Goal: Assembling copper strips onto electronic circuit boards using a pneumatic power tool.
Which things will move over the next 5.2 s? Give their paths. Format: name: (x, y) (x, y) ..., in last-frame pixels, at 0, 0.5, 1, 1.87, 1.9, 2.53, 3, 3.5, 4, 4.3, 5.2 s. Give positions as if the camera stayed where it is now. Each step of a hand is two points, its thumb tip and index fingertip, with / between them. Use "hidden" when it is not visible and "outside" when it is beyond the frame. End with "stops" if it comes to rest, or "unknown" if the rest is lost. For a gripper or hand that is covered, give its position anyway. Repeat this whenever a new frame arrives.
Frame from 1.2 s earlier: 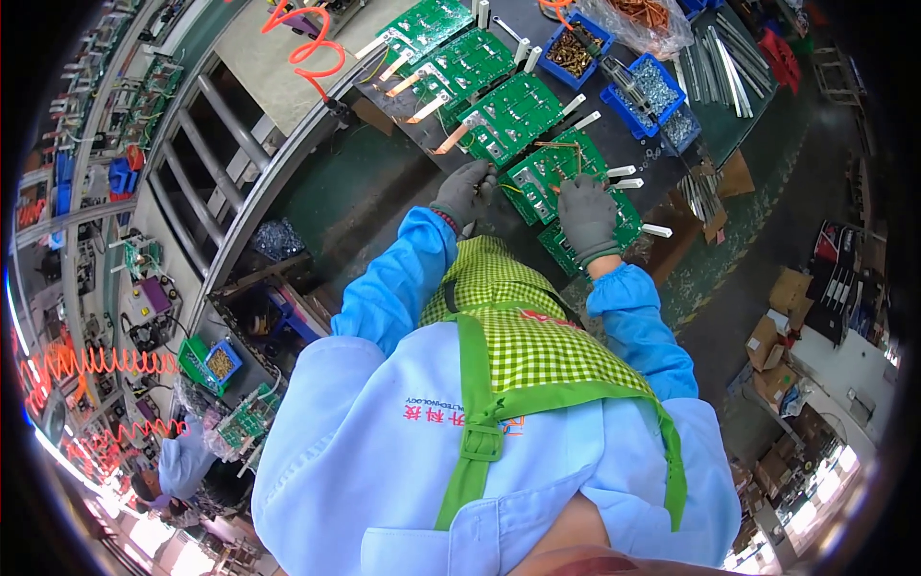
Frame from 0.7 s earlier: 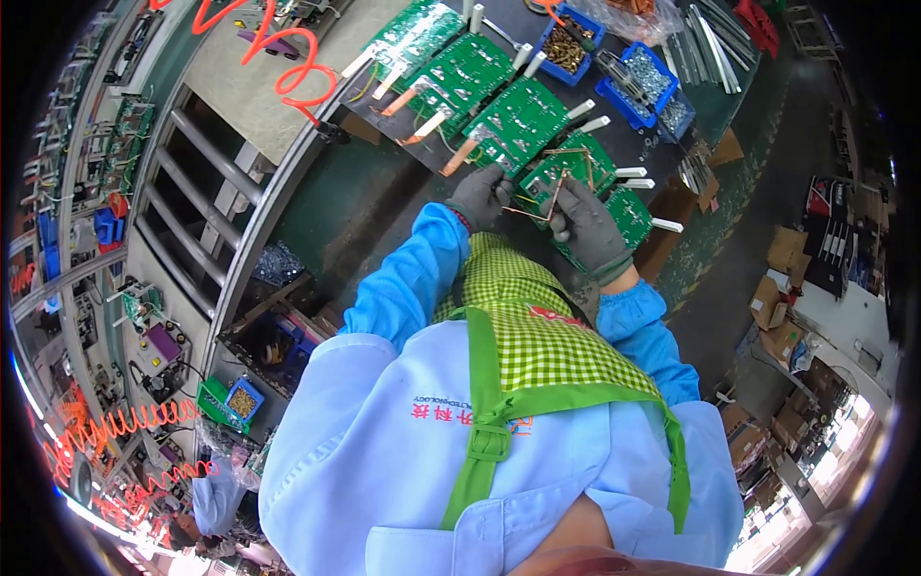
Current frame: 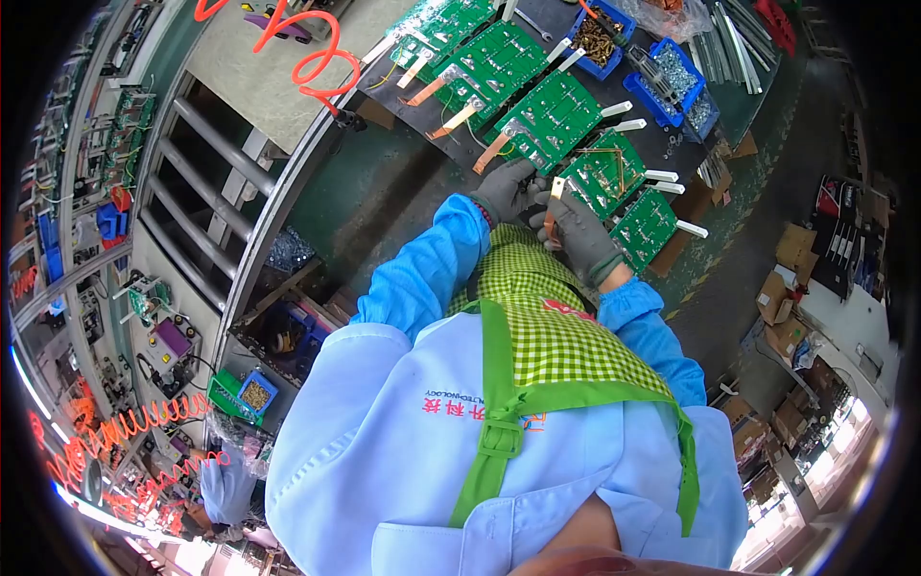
bent copper strip: (554, 203) (534, 181) (522, 192) hidden hidden hidden hidden hidden hidden hidden (528, 171)
left hand: (530, 163)/(539, 169) (531, 165)/(535, 175) (535, 175)/(535, 177) (508, 172)/(505, 182) (508, 172)/(506, 183) (511, 175)/(509, 187) (521, 174)/(518, 183) (519, 192)/(532, 185) (523, 191)/(534, 185) (525, 190)/(535, 182) (533, 180)/(534, 184)
right hand: (556, 197)/(538, 202) (534, 179)/(520, 185) (545, 204)/(534, 207) (684, 115)/(686, 112) (687, 116)/(689, 114) (668, 87)/(662, 81) (692, 78)/(691, 71) (540, 159)/(539, 149) (545, 158)/(543, 147) (544, 166)/(544, 157) (540, 164)/(543, 156)

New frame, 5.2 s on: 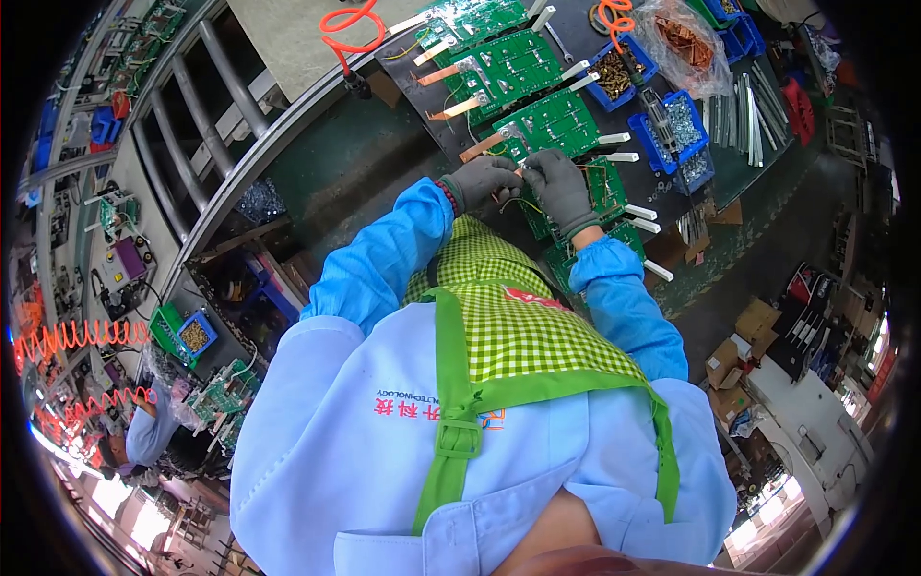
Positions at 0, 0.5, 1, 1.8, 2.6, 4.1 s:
bent copper strip: (578, 175) (578, 175) (578, 175) (578, 175) (565, 211) (534, 215)
left hand: (516, 186)/(516, 190) (516, 185)/(520, 190) (513, 190)/(521, 188) (485, 218)/(491, 204) (519, 212)/(525, 200) (532, 212)/(539, 210)
right hand: (527, 172)/(532, 165) (524, 168)/(533, 159) (526, 173)/(539, 165) (605, 178)/(607, 166) (564, 231)/(554, 229) (534, 228)/(524, 234)

